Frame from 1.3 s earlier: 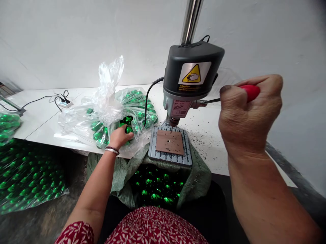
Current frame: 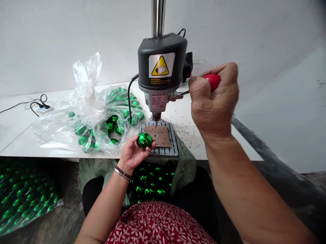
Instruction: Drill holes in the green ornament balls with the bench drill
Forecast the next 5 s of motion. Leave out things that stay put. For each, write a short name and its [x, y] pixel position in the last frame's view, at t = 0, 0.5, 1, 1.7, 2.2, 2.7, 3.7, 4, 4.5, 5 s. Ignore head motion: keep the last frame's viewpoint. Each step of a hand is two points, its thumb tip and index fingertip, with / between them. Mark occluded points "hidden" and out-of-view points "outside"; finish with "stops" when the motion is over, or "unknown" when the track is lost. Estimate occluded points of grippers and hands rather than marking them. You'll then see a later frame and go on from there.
drill feed lever with red knob: [211, 82] [211, 82] [211, 82] [209, 81] [211, 81] [210, 82] [209, 81] [210, 82] [208, 101] [201, 114]
green ornament ball: [145, 141] [144, 133] [149, 133] [150, 134] [153, 132] [156, 131] stops
left hand: [140, 135]/[147, 136] [146, 131]/[142, 125] [152, 135]/[148, 125] [154, 138]/[150, 127] [156, 137]/[153, 124] [159, 136]/[156, 126] [159, 135]/[155, 127] [159, 138]/[156, 126] stops
right hand: [192, 79]/[202, 81] [193, 77]/[203, 80] [193, 76]/[203, 81] [195, 74]/[202, 81] [201, 72]/[202, 81] [192, 76]/[201, 81] [190, 78]/[201, 80] [189, 79]/[202, 80] [193, 94]/[200, 99] [189, 108]/[194, 111]

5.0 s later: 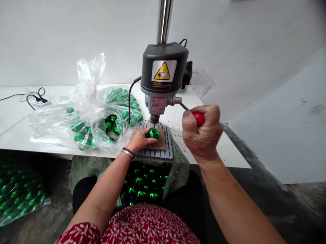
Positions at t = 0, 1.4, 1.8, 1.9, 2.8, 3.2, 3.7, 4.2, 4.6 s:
drill feed lever with red knob: [198, 119] [210, 89] [211, 90] [210, 89] [208, 87] [208, 88] [205, 102] [203, 112] [197, 122]
green ornament ball: hidden hidden [115, 125] [113, 124] [151, 132] [152, 135] stops
left hand: [156, 141]/[154, 128] [115, 129]/[118, 125] [120, 126]/[118, 123] [114, 125]/[114, 118] [154, 137]/[151, 127] [154, 140]/[151, 128] [155, 141]/[151, 128] [155, 141]/[152, 129] [156, 141]/[153, 130]
right hand: [187, 112]/[191, 115] [192, 86]/[201, 87] [192, 83]/[200, 87] [193, 84]/[200, 87] [190, 83]/[201, 86] [191, 83]/[202, 87] [192, 96]/[199, 99] [190, 105]/[195, 109] [187, 114]/[191, 116]

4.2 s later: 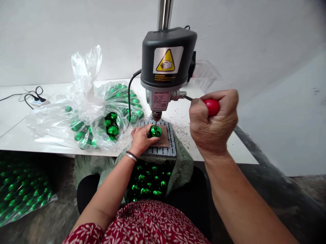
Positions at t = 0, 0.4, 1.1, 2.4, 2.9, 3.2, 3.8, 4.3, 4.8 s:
drill feed lever with red knob: [210, 107] [204, 118] [219, 70] [217, 71] [218, 70] [218, 70] [216, 89] [212, 105] [203, 118]
green ornament ball: [156, 131] [155, 132] [151, 140] hidden hidden hidden hidden hidden hidden
green ornament ball: [113, 131] [113, 131] [113, 131] [142, 131] [150, 130] [151, 130] [155, 131] stops
left hand: [157, 139]/[154, 127] [157, 139]/[154, 127] [153, 148]/[152, 135] [145, 132]/[144, 127] [154, 132]/[151, 127] [155, 133]/[152, 126] [158, 136]/[153, 124] stops
right hand: [196, 100]/[202, 104] [192, 110]/[197, 113] [201, 66]/[209, 72] [198, 69]/[207, 73] [197, 66]/[212, 70] [198, 65]/[216, 71] [197, 85]/[210, 88] [196, 98]/[204, 104] [191, 112]/[195, 115]

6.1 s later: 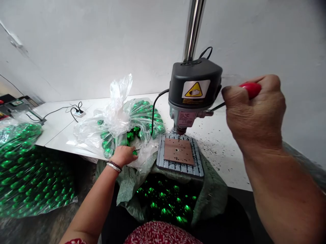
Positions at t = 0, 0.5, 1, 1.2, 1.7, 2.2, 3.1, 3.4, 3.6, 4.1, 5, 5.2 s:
drill feed lever with red knob: [250, 89] [247, 92] [246, 91] [245, 92] [246, 90] [249, 96] [250, 113] [248, 120] [247, 123] [239, 135] [249, 89] [251, 89]
green ornament ball: [133, 152] [143, 139] [167, 144] [170, 142] [174, 145] [176, 145] [177, 146] [177, 146] [177, 146] [177, 146] [170, 151] [164, 157]
left hand: [135, 156]/[134, 151] [138, 134]/[142, 131] [173, 146]/[170, 143] [176, 144]/[174, 142] [180, 149]/[174, 141] [181, 151]/[173, 138] [182, 152]/[174, 138] [182, 153]/[174, 138] [182, 153]/[174, 138] [182, 153]/[175, 138] [176, 156]/[174, 150] [167, 162]/[169, 159]
right hand: [225, 89]/[236, 90] [222, 91]/[237, 93] [228, 85]/[237, 92] [228, 85]/[236, 92] [229, 85]/[238, 89] [225, 91]/[239, 96] [232, 108]/[240, 110] [228, 113]/[237, 117] [227, 115]/[236, 120] [225, 126]/[230, 129] [228, 86]/[238, 89] [229, 89]/[240, 90]

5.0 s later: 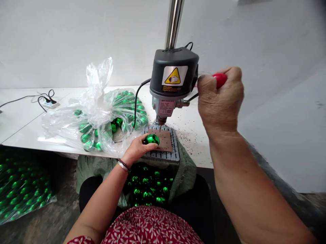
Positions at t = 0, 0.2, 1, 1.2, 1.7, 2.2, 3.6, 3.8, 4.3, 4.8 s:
drill feed lever with red knob: [219, 80] [220, 80] [220, 82] [219, 82] [218, 84] [219, 83] [216, 104] [215, 107] [210, 118] [208, 121]
green ornament ball: [152, 141] [146, 147] hidden hidden hidden hidden hidden hidden hidden hidden
green ornament ball: hidden hidden hidden [117, 125] [144, 138] hidden [159, 136] stops
left hand: [157, 145]/[156, 139] [148, 151]/[151, 148] [116, 131]/[115, 125] [121, 131]/[119, 121] [141, 133]/[142, 128] unknown
right hand: [202, 77]/[210, 80] [203, 79]/[211, 81] [203, 79]/[210, 81] [202, 79]/[211, 81] [199, 82]/[211, 84] [201, 80]/[211, 83] [204, 100]/[209, 103] [204, 104]/[208, 106] [199, 111]/[202, 115] [197, 113]/[201, 114]

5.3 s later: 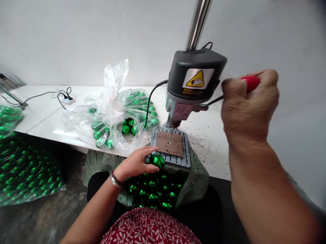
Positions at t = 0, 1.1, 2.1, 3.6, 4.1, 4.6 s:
drill feed lever with red knob: [249, 83] [250, 88] [247, 92] [248, 92] [247, 102] [242, 115]
green ornament ball: hidden [134, 132] [153, 139] [171, 138] [170, 138] hidden
left hand: [157, 165]/[159, 147] [133, 133]/[134, 124] [155, 136]/[153, 130] [175, 145]/[174, 136] [175, 146]/[173, 134] unknown
right hand: [228, 82]/[234, 84] [228, 80]/[234, 85] [229, 85]/[237, 91] [233, 84]/[239, 90] [230, 95]/[238, 101] [227, 109]/[231, 112]

